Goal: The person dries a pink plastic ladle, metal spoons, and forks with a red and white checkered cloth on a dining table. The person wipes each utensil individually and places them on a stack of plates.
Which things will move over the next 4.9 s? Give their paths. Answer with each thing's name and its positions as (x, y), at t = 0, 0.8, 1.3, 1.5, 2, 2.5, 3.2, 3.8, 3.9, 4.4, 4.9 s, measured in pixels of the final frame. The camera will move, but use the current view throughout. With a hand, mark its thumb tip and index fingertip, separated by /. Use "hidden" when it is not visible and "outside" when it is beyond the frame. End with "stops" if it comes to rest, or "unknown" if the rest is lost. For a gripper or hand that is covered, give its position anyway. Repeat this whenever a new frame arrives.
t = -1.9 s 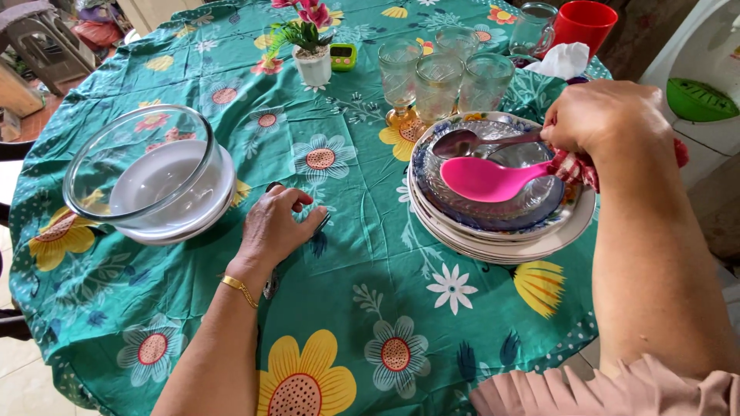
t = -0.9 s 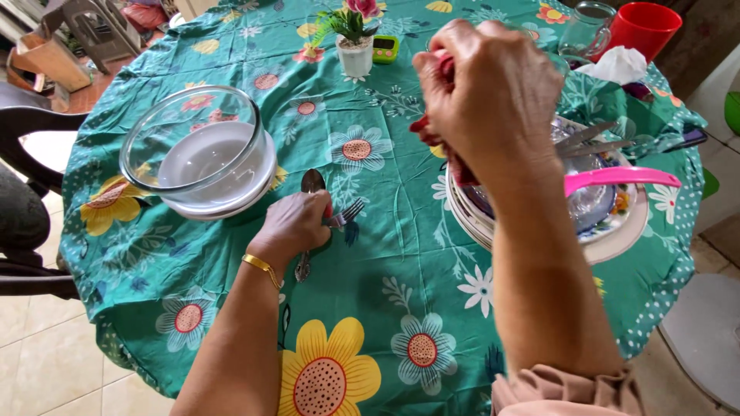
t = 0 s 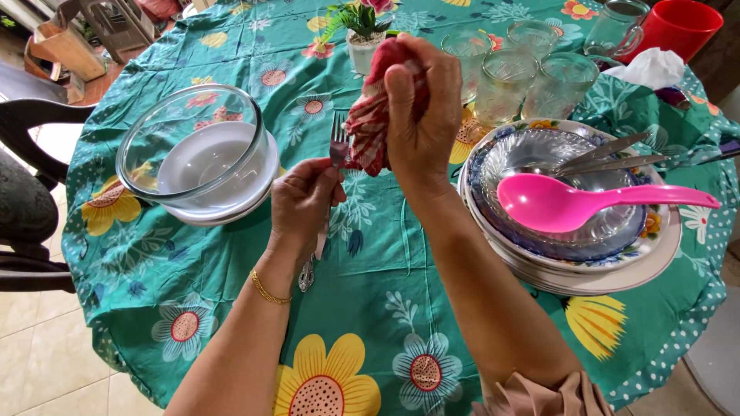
red and white checkered cloth: (376, 106) (382, 110) (347, 119) (381, 97) (358, 98) (423, 63) (401, 65) (378, 89) (397, 68) (393, 87) (399, 83)
metal fork: (333, 173) (338, 162) (338, 213) (352, 168) (361, 166) (369, 164) (361, 169) (368, 167) (369, 166) (326, 150) (370, 172)
left hand: (335, 171)/(337, 166) (333, 170)/(337, 164) (330, 166)/(345, 167) (348, 172)/(360, 170) (326, 164)/(343, 159) (360, 176)/(374, 189) (358, 173)/(374, 188) (352, 171)/(366, 184) (359, 171)/(374, 185) (323, 160)/(338, 169) (367, 179)/(380, 193)
right hand: (396, 73)/(402, 44) (438, 71)/(398, 48) (362, 153)/(361, 47) (392, 130)/(402, 29) (329, 130)/(390, 40) (386, 71)/(483, 7) (381, 90)/(448, 6) (346, 118)/(412, 38) (357, 93)/(444, 12) (389, 96)/(421, 44) (364, 103)/(439, 47)

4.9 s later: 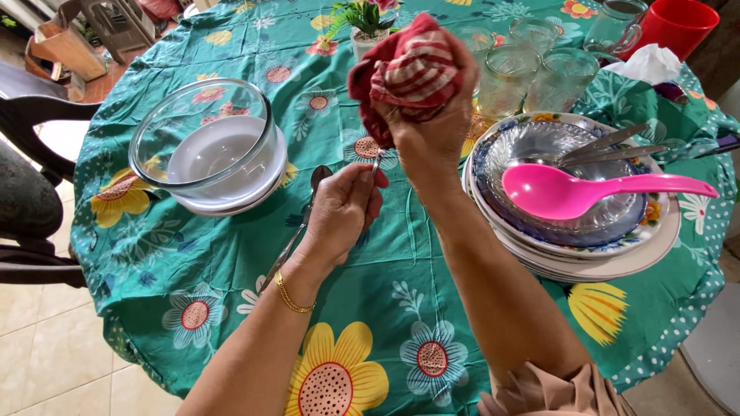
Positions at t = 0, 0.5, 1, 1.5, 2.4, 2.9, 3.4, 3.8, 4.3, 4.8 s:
red and white checkered cloth: (405, 75) (466, 55) (394, 85) (381, 95) (363, 98) (456, 62) (383, 106) (408, 92) (423, 86) (399, 92)
metal fork: (377, 162) (362, 154) (376, 165) hidden hidden (402, 131) (395, 73) (402, 89) (408, 89) (397, 86)
left hand: (372, 172)/(385, 186) (355, 164)/(371, 176) (371, 171)/(385, 181) (345, 161)/(358, 174) (348, 159)/(354, 168) (369, 179)/(371, 195) (351, 162)/(360, 176) (361, 164)/(365, 186) (362, 163)/(366, 185) (352, 159)/(363, 177)
right hand: (370, 95)/(444, 39) (445, 44)/(505, 21) (365, 108)/(428, 48) (349, 112)/(406, 58) (336, 117)/(393, 64) (427, 66)/(480, 44) (350, 110)/(403, 97) (382, 97)/(428, 74) (398, 87)/(442, 65) (374, 93)/(417, 80)

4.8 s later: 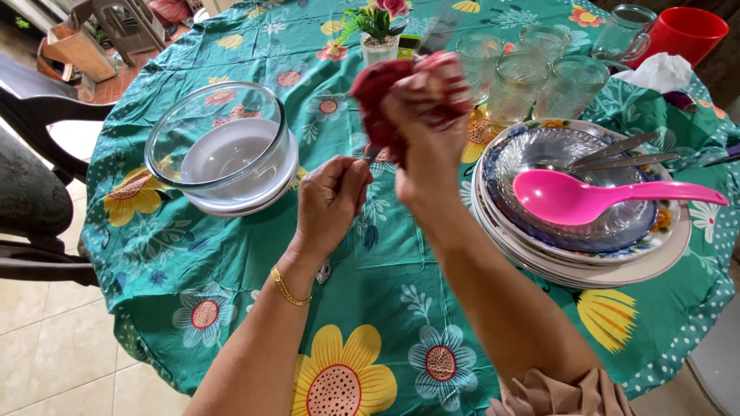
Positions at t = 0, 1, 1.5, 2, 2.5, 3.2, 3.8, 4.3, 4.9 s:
red and white checkered cloth: (409, 98) (384, 116) (379, 122) (361, 162) (371, 165) (381, 162) (404, 102) (483, 52) (422, 71)
metal fork: (407, 92) (403, 77) (380, 75) (325, 136) (327, 133) (325, 142) (366, 165) (397, 131) (361, 197)
left hand: (361, 162)/(371, 181) (354, 163)/(367, 179) (321, 146)/(320, 137) (326, 141)/(324, 130) (322, 127)/(327, 127) (314, 128)/(320, 132) (362, 142)/(369, 146) (398, 136)/(405, 157) (397, 135)/(389, 163)
right hand: (385, 98)/(427, 87) (362, 121)/(395, 108) (361, 132)/(386, 110) (344, 191)/(351, 135) (368, 192)/(363, 130) (373, 190)/(369, 130) (388, 108)/(405, 75) (435, 75)/(537, 9) (402, 95)/(458, 19)

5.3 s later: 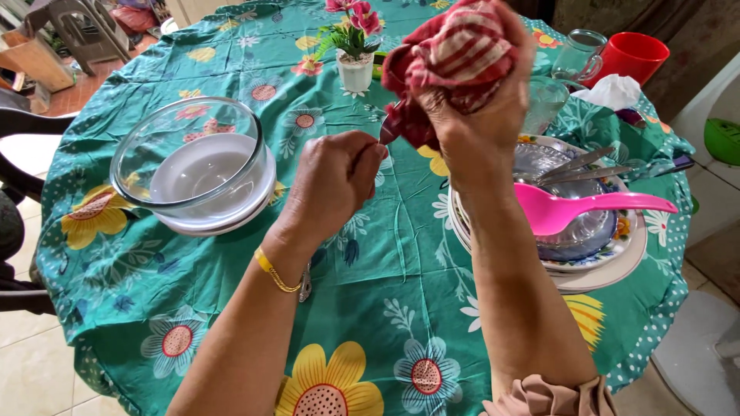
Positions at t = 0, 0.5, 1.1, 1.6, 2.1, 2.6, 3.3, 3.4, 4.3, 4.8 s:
red and white checkered cloth: (451, 64) (503, 53) (436, 69) (485, 69) (544, 64) (426, 106) (480, 90) (424, 109) (393, 114) (491, 101)
metal fork: (382, 143) (396, 151) (395, 148) (395, 144) (404, 154) (389, 149) (371, 128) (373, 131) (421, 71) (464, 64)
left hand: (386, 145)/(370, 181) (396, 153)/(383, 179) (402, 153)/(410, 160) (387, 158)/(387, 183) (391, 177)/(381, 194) (379, 169)/(384, 183) (361, 148)/(379, 167) (362, 149)/(381, 170) (374, 155)/(378, 184) (355, 144)/(361, 125)
right hand: (410, 85)/(495, 10) (471, 67)/(572, 3) (393, 91)/(489, 18) (460, 65)/(518, 44) (503, 61)/(576, 50) (397, 104)/(448, 89) (489, 65)/(489, 77) (436, 82)/(430, 95) (381, 103)/(411, 93) (474, 122)/(506, 77)

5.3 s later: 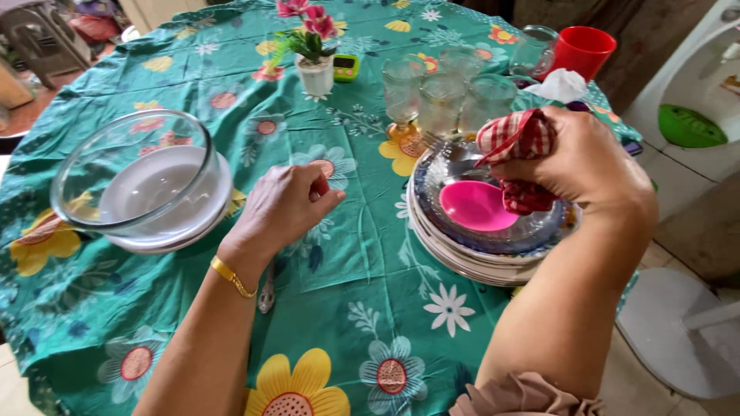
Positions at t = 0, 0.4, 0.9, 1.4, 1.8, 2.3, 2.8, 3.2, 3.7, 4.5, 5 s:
red and white checkered cloth: (517, 150) (536, 151) (579, 107) (553, 111) (515, 113) (371, 132) (329, 148) (375, 118) (401, 108) (358, 112) (453, 69)
metal fork: (474, 159) (499, 176) (510, 196) stops
metal fork: hidden hidden hidden hidden hidden (301, 193) (296, 146) (368, 141) (355, 153) (345, 146) (362, 164)
metal spoon with ornate handle: (269, 277) (269, 277) (269, 277) (269, 277) (269, 277) (285, 243) (284, 236) stops
pink plastic ladle: (497, 206) (509, 203) (519, 203) stops
left hand: (340, 195)/(313, 198) (362, 200)/(346, 202) (298, 197)/(277, 201) (280, 235)/(283, 221) (279, 210)/(285, 203) (288, 145)/(281, 122) (287, 122)/(280, 103) (367, 182)/(368, 159) (345, 165)/(345, 178) (350, 167)/(340, 197) (346, 166)/(341, 203)
right hand: (493, 178)/(514, 140) (513, 175)/(536, 144) (543, 120)/(602, 89) (521, 124)/(576, 71) (480, 137)/(542, 87) (356, 154)/(381, 105) (305, 173)/(328, 121) (352, 113)/(384, 102) (391, 86)/(415, 89) (348, 120)/(379, 87) (441, 117)/(499, 44)

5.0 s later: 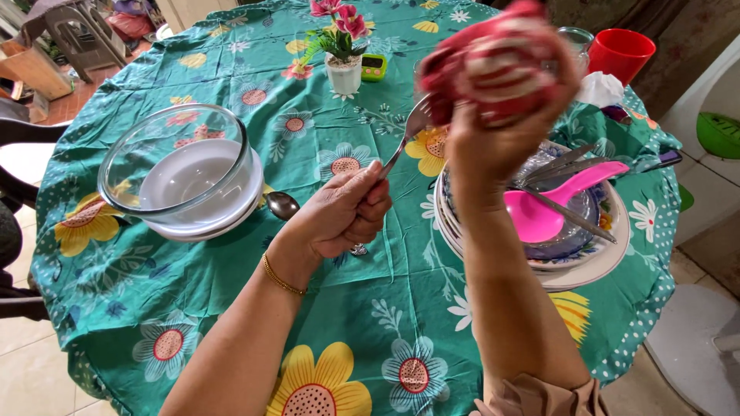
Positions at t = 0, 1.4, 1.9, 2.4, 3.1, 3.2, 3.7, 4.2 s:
red and white checkered cloth: (491, 69) (410, 105) (350, 144) (322, 165) (330, 156) (326, 163) (336, 154) (372, 133)
metal fork: (391, 162) (404, 82) (318, 98) (284, 127) (295, 125) (289, 131) (300, 131) (228, 133)
left hand: (376, 163)/(368, 200) (384, 173)/(391, 188) (296, 117)/(314, 101) (289, 113)/(289, 119) (307, 120)/(303, 127) (283, 109)/(285, 116) (304, 111)/(304, 119) (219, 97)/(219, 105)
right hand: (475, 117)/(543, 45) (388, 115)/(433, 75) (328, 170)/(365, 92) (301, 190)/(331, 121) (306, 178)/(342, 112) (301, 184)/(335, 116) (306, 177)/(343, 108) (360, 137)/(387, 104)

